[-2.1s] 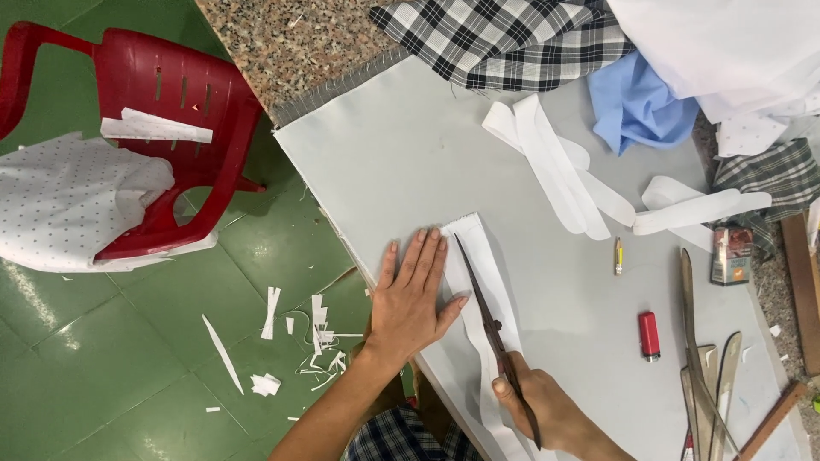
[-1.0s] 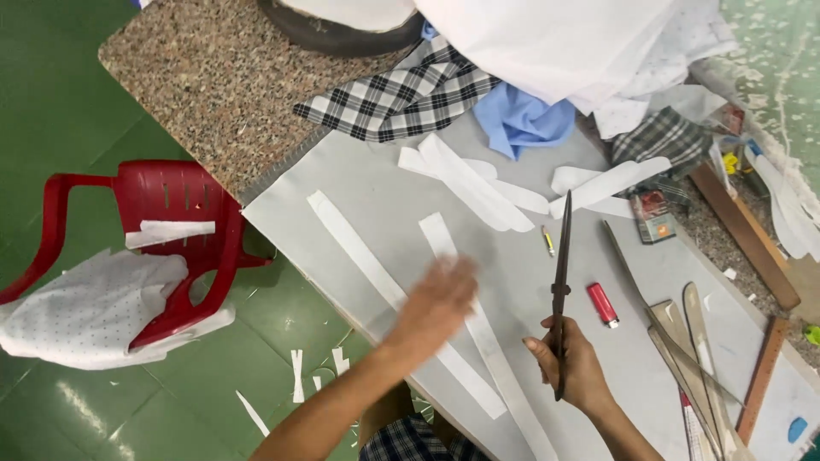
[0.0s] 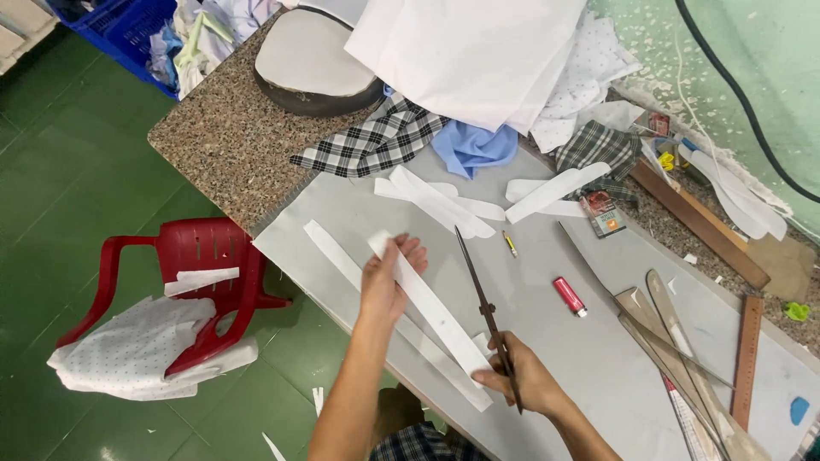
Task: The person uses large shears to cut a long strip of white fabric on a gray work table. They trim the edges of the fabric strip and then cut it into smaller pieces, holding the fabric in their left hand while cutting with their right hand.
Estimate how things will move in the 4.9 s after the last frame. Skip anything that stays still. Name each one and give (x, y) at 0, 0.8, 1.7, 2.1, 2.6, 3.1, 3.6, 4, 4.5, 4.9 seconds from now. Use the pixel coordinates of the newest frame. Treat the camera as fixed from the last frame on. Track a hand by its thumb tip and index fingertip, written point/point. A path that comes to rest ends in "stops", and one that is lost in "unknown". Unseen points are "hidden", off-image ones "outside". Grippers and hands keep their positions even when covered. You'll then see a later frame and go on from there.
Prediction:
large dark tailor's shears: (487, 310) hidden outside outside outside outside outside (553, 460) stops
long white fabric strip with blue mark: (433, 311) (427, 282) (455, 321) (454, 323) (456, 325) (457, 326) stops
left hand: (391, 241)/(407, 236) (506, 398)/(479, 354) (522, 441)/(528, 445) (522, 441)/(530, 451) (522, 440)/(531, 451) (522, 441)/(531, 450) (524, 440)/(532, 453) (508, 438)/(509, 446) (495, 391)/(474, 355) (494, 389)/(474, 355)

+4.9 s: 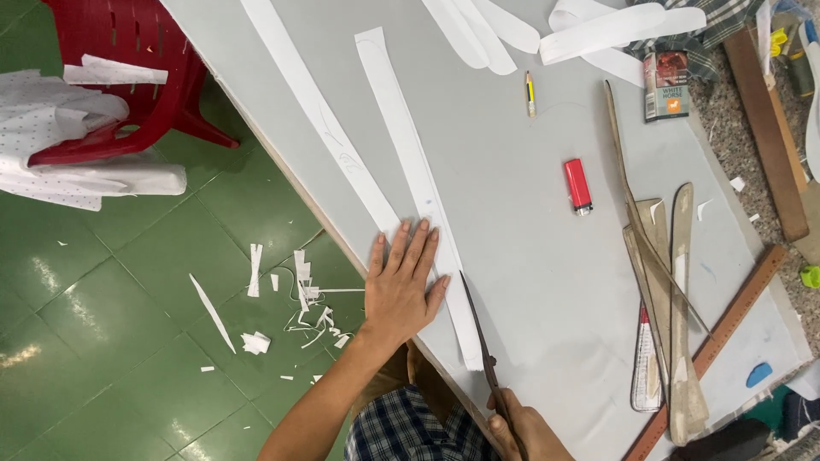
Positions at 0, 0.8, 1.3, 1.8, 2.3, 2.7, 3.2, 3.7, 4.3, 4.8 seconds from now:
large dark tailor's shears: (488, 362) (477, 323) (480, 326) (468, 294) (465, 286) (467, 288) (456, 251) (459, 252) (447, 215) (442, 208)
left hand: (449, 274)/(437, 230) (447, 273)/(436, 228) (447, 273)/(436, 228) (420, 191)/(406, 142) (421, 190)/(406, 139) (420, 187)/(406, 136) (421, 188)/(408, 138) (421, 188)/(407, 138) (402, 156)/(383, 106) (391, 109)/(378, 57)
right hand: (489, 411)/(487, 417) (476, 374)/(473, 365) (479, 370)/(474, 376) (469, 342)/(464, 343) (463, 330)/(460, 337) (467, 334)/(468, 344) (454, 298)/(457, 303) (454, 296)/(465, 308) (444, 262)/(449, 275) (439, 251)/(437, 266)

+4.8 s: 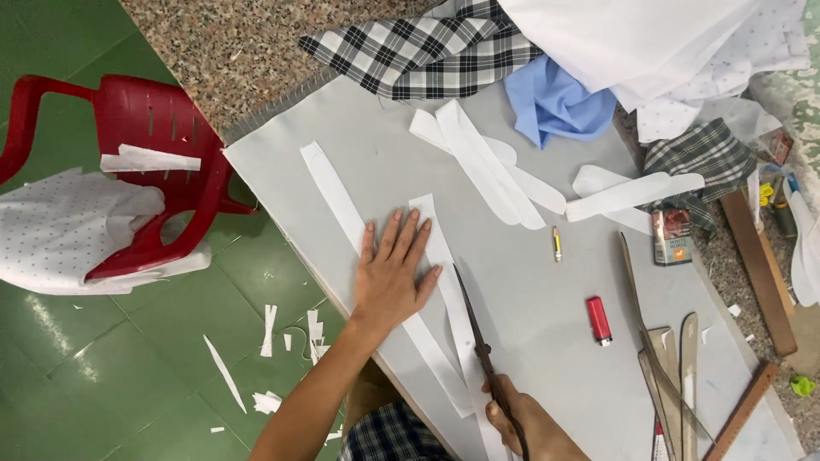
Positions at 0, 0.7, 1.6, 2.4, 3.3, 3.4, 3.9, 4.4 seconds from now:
large dark tailor's shears: (483, 350) (485, 351) (473, 317) (464, 291) (625, 334) (637, 344) (716, 395) outside
long white fabric strip with blue mark: (465, 343) (465, 343) (465, 343) (465, 343) (431, 216) (431, 214) (503, 400) outside
left hand: (440, 268)/(428, 221) (440, 267)/(429, 220) (440, 265)/(430, 220) (439, 266)/(425, 218) (460, 339)/(472, 319) (461, 332)/(467, 308) (575, 430)/(567, 409) outside/(696, 418)
right hand: (486, 402)/(479, 402) (488, 398)/(486, 405) (475, 364)/(477, 365) (466, 336)/(470, 341) (564, 403)/(577, 371) (571, 403)/(588, 376) (589, 441)/(635, 411) outside

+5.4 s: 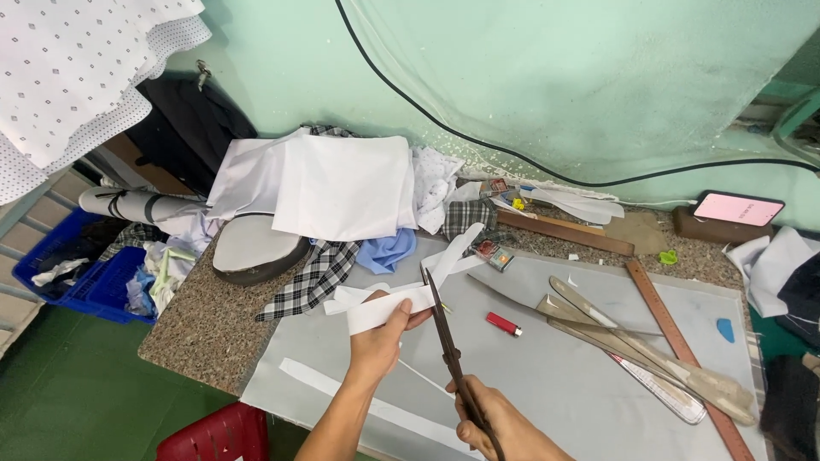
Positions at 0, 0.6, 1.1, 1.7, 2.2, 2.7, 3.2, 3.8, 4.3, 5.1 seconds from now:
right hand: (454, 424)/(445, 402) (442, 434)/(443, 393) (438, 426)/(453, 401) (445, 427)/(435, 384) (439, 414)/(441, 379) (439, 411)/(445, 383) (437, 409)/(444, 383) (440, 406)/(447, 385) (442, 404)/(449, 386) (447, 403)/(455, 386)

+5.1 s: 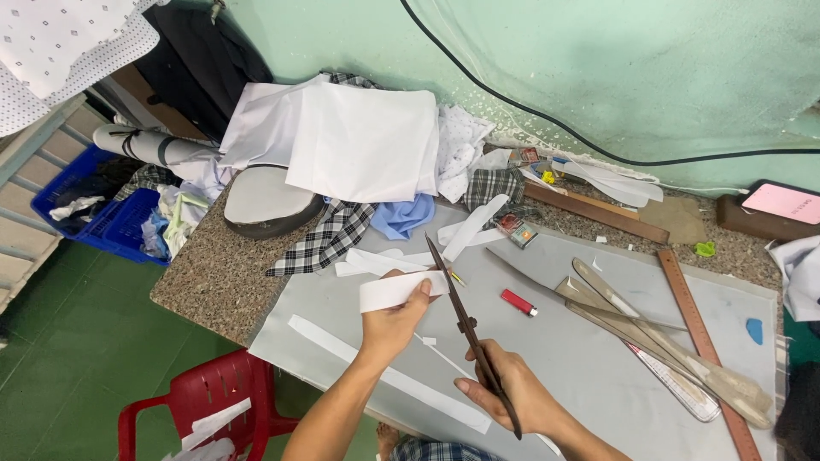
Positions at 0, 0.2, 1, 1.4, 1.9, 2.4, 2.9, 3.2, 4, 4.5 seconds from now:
large dark tailor's shears: (466, 325) (467, 325) (472, 328) (474, 329) (475, 332) (478, 334) (479, 336) (480, 338) stops
long white fabric strip with blue mark: (382, 293) (381, 293) (381, 288) (382, 283) (383, 280) (384, 277) (383, 274) stops
left hand: (425, 283)/(425, 282) (425, 284)/(425, 282) (426, 285)/(420, 296) (429, 285)/(419, 294) (431, 285)/(419, 294) (430, 287)/(415, 296) stops
right hand: (459, 382)/(468, 366) (460, 383)/(469, 366) (465, 383)/(475, 368) (469, 384)/(478, 370) (474, 387)/(481, 370) (477, 387)/(484, 373) (482, 389)/(488, 377) (483, 389)/(490, 379) (486, 391)/(493, 382) (489, 392)/(495, 383)

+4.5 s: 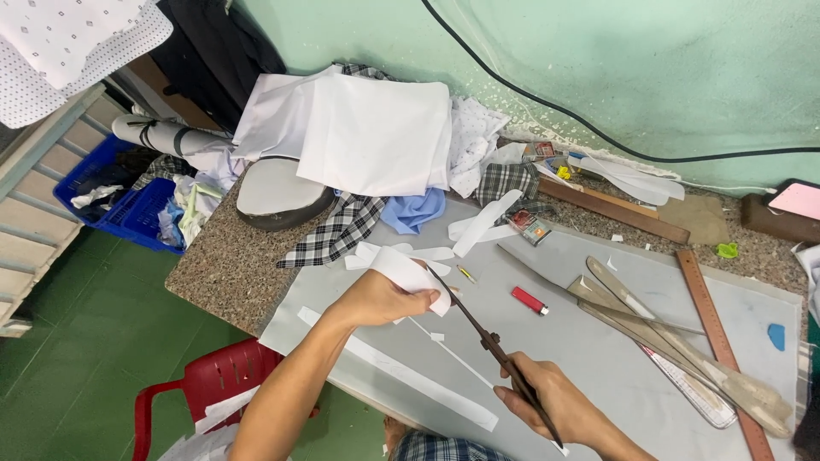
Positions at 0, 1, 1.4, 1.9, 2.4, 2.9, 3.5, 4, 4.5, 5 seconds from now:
large dark tailor's shears: (491, 342) (491, 342) (510, 280) (508, 313) (549, 247) (517, 279) (547, 272) (519, 277) (480, 330) (479, 337)
long white fabric strip with blue mark: (393, 266) (395, 267) (444, 302) (397, 292) (480, 336) (470, 336) (478, 317) (466, 334) (461, 326) (460, 319)
left hand: (435, 294)/(428, 299) (434, 297)/(433, 302) (466, 306)/(470, 306) (338, 239)/(350, 236) (484, 359)/(468, 299) (462, 323)/(461, 330) (478, 321)/(475, 328) (465, 316)/(461, 321) (444, 272)/(447, 282) (442, 271)/(444, 279)
right hand: (498, 392)/(505, 383) (498, 390)/(507, 383) (478, 341)/(495, 321) (492, 366)/(506, 351) (495, 321)/(519, 299) (500, 361)/(494, 307) (485, 339)/(508, 300) (487, 355)/(490, 299) (474, 408)/(466, 369) (465, 401)/(478, 384)

